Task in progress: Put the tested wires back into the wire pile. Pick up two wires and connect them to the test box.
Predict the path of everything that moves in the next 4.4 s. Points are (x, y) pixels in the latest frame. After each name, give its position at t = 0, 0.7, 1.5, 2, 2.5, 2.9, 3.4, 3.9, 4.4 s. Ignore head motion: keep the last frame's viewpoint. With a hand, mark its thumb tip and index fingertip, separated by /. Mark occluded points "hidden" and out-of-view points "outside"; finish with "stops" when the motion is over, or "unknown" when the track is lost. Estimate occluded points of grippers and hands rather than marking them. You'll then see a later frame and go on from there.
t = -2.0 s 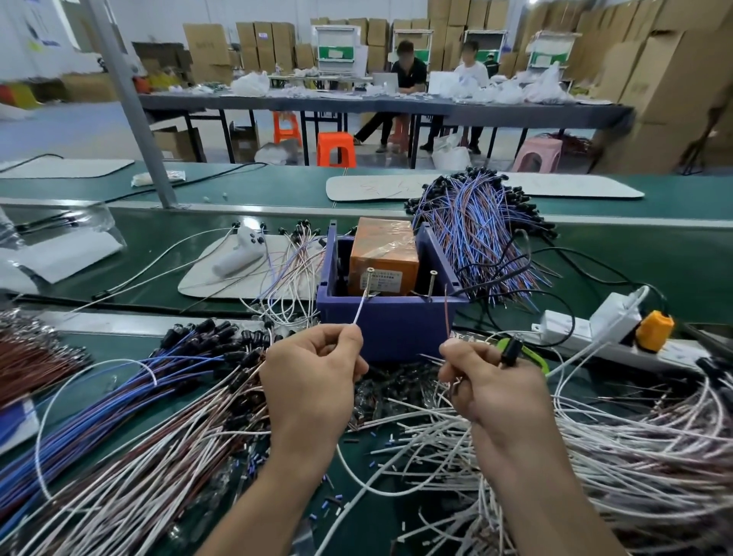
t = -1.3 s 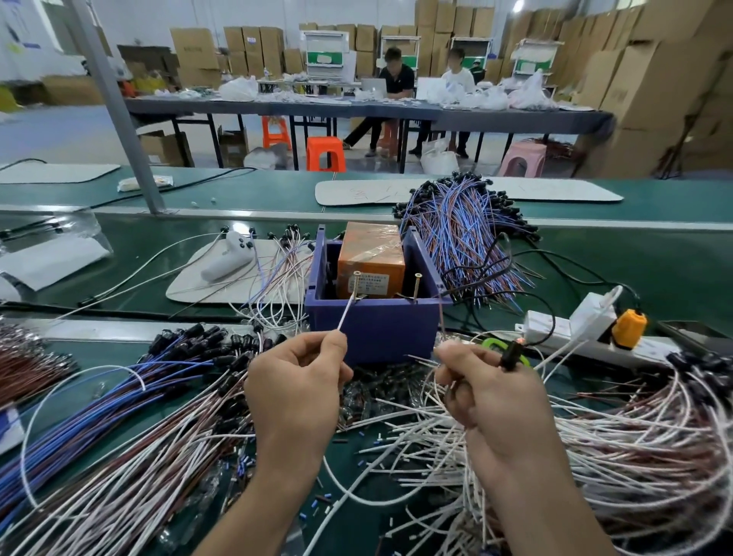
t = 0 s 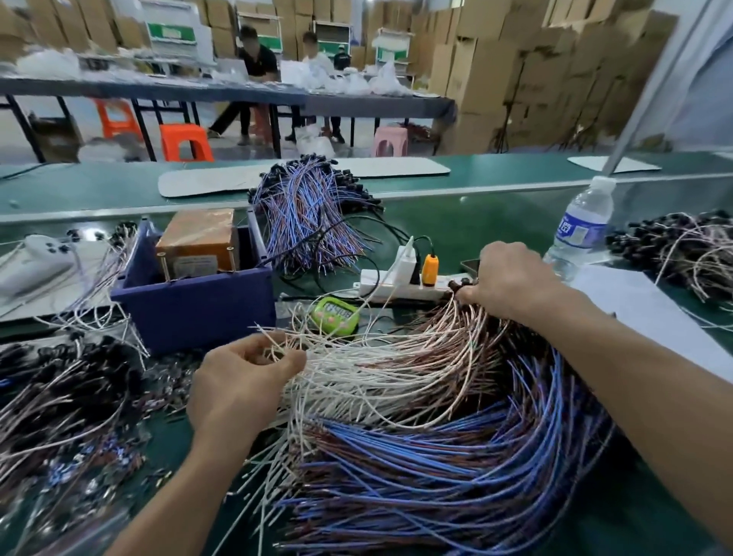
blue wire pair with black socket: hidden hidden hidden (50, 345) (152, 325) (188, 342) (202, 374) (177, 334) (70, 324)
left hand: (310, 341)/(285, 320) (244, 336)/(257, 330) outside outside (42, 392)/(17, 370) (100, 393)/(59, 327) (119, 406)/(120, 397) (50, 384)/(79, 372) (20, 388)/(6, 415)
right hand: (453, 294)/(488, 284) (257, 350)/(253, 350) (27, 385)/outside outside (88, 330)/(72, 322) (158, 380)/(148, 359) (143, 382)/(129, 366) (48, 377)/(14, 376) outside

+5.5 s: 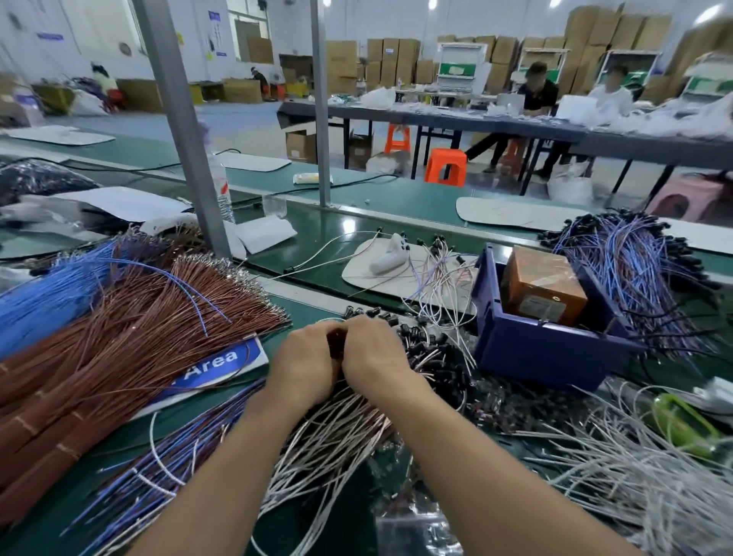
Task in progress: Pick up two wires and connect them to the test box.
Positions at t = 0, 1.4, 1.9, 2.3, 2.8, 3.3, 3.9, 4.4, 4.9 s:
blue and brown wire pair with black socket: hidden (446, 331) (524, 413) (559, 421) (570, 401) (552, 405) (578, 406) (574, 449) (567, 474)
left hand: (337, 351)/(350, 331) (447, 336)/(449, 362) (458, 361)/(458, 368) (546, 419)/(557, 410) (484, 383)/(497, 381) (505, 376)/(516, 375) (566, 406)/(581, 398) (517, 338)/(536, 343) (527, 352)/(545, 369)
right hand: (353, 346)/(342, 342) (452, 292)/(430, 304) (651, 378)/(627, 386) (543, 419)/(525, 417) (598, 410)/(577, 419) (586, 413)/(568, 421) (589, 405)/(568, 412) (656, 404)/(637, 397) (648, 399)/(627, 397)

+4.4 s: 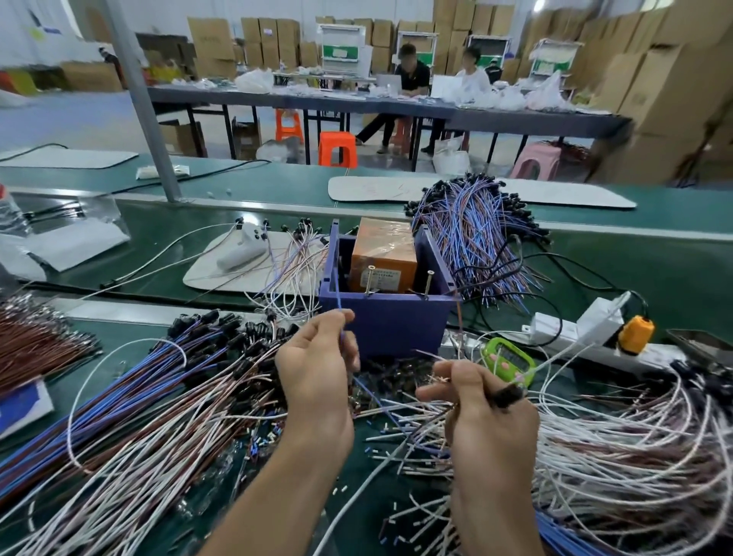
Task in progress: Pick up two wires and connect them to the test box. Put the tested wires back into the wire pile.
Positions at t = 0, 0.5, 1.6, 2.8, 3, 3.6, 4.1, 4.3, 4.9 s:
blue and brown wire pair with black socket: (395, 422) (394, 448) (394, 453) (577, 473) (666, 507) hidden hidden hidden hidden
left hand: (341, 317)/(356, 319) (357, 329)/(367, 344) (368, 332)/(379, 339) (434, 371)/(433, 404) (523, 435)/(534, 457) (587, 510)/(589, 430) (443, 432)/(452, 422) (300, 379)/(307, 376) (253, 375)/(251, 349)
right hand: (463, 356)/(443, 354) (461, 352)/(441, 355) (437, 348)/(419, 355) outside/(732, 490) outside outside (447, 436)/(433, 430) (332, 406)/(319, 401) (281, 370)/(266, 360)

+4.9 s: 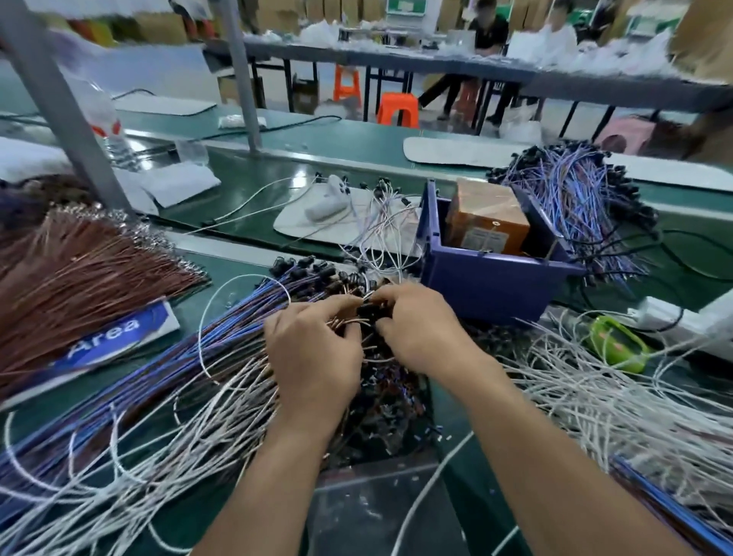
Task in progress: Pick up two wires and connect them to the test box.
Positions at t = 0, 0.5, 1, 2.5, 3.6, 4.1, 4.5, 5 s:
white and brown wire pair with black socket: (366, 314) (394, 296) (523, 341) (583, 355) (628, 403) (608, 402) (572, 394) (576, 387)
left hand: (357, 320)/(358, 294) (372, 311)/(364, 300) (431, 350)/(436, 324) (465, 376)/(465, 355) (518, 436)/(525, 436) (534, 439)/(525, 435) (517, 400)/(513, 412) (529, 398)/(522, 363)
right hand: (380, 319)/(365, 308) (446, 274)/(438, 273) (672, 303)/(695, 310) (575, 357)/(582, 353) (624, 338)/(619, 335) (600, 341)/(598, 339) (580, 347)/(566, 332) (599, 334)/(591, 338)

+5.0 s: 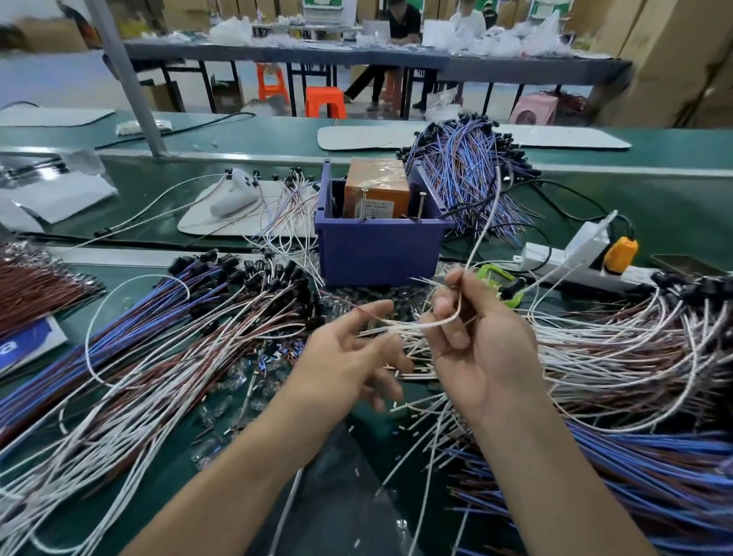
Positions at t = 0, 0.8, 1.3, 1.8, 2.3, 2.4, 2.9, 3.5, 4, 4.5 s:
white and brown wire pair with black socket: (441, 322) (414, 338) (383, 349) (390, 331) (395, 327) (395, 324) (396, 322) (395, 318) (392, 317) (384, 329)
left hand: (403, 340)/(400, 312) (360, 253)/(383, 256) (315, 251)/(322, 254) (365, 267)/(383, 260) (377, 259)/(382, 265) (379, 256)/(384, 265) (382, 261)/(389, 264) (380, 260)/(386, 263) (382, 260)/(385, 263) (367, 260)/(380, 267)
right hand: (456, 274)/(443, 277) (442, 261)/(418, 284) (389, 294)/(398, 323) (416, 278)/(406, 310) (424, 287)/(412, 306) (425, 285)/(413, 304) (426, 282)/(414, 301) (421, 281)/(410, 298) (419, 278)/(410, 299) (411, 269)/(398, 310)

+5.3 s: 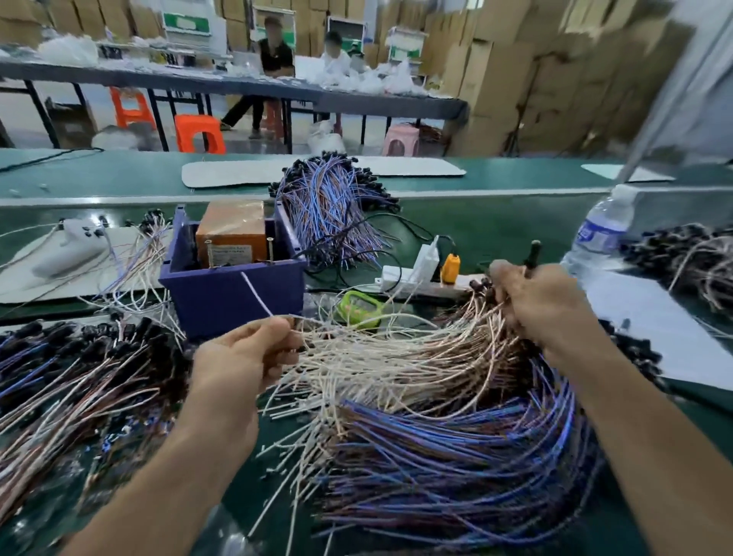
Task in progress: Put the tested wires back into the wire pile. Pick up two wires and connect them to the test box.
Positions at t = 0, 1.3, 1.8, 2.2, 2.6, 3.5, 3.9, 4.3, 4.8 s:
white and brown wire pair with black socket: (401, 350) (446, 334) hidden hidden hidden hidden hidden hidden hidden
white and brown wire pair with black socket: hidden hidden hidden hidden (124, 374) (261, 352) (272, 368) (248, 368) (247, 365)
left hand: (286, 324)/(294, 325) (428, 340)/(438, 339) (345, 347)/(361, 334) (124, 355)/(136, 340) (104, 386)/(101, 365) (226, 379)/(248, 359) (236, 390)/(246, 372) (231, 376)/(234, 367) (230, 363)/(232, 352)
right hand: (494, 262)/(503, 306) (490, 283)/(504, 283) (363, 314)/(395, 333) (205, 367)/(186, 363) (147, 389)/(131, 383) (290, 288)/(260, 308) (331, 294)/(338, 343) (257, 362)/(247, 369) (253, 368)/(253, 365)

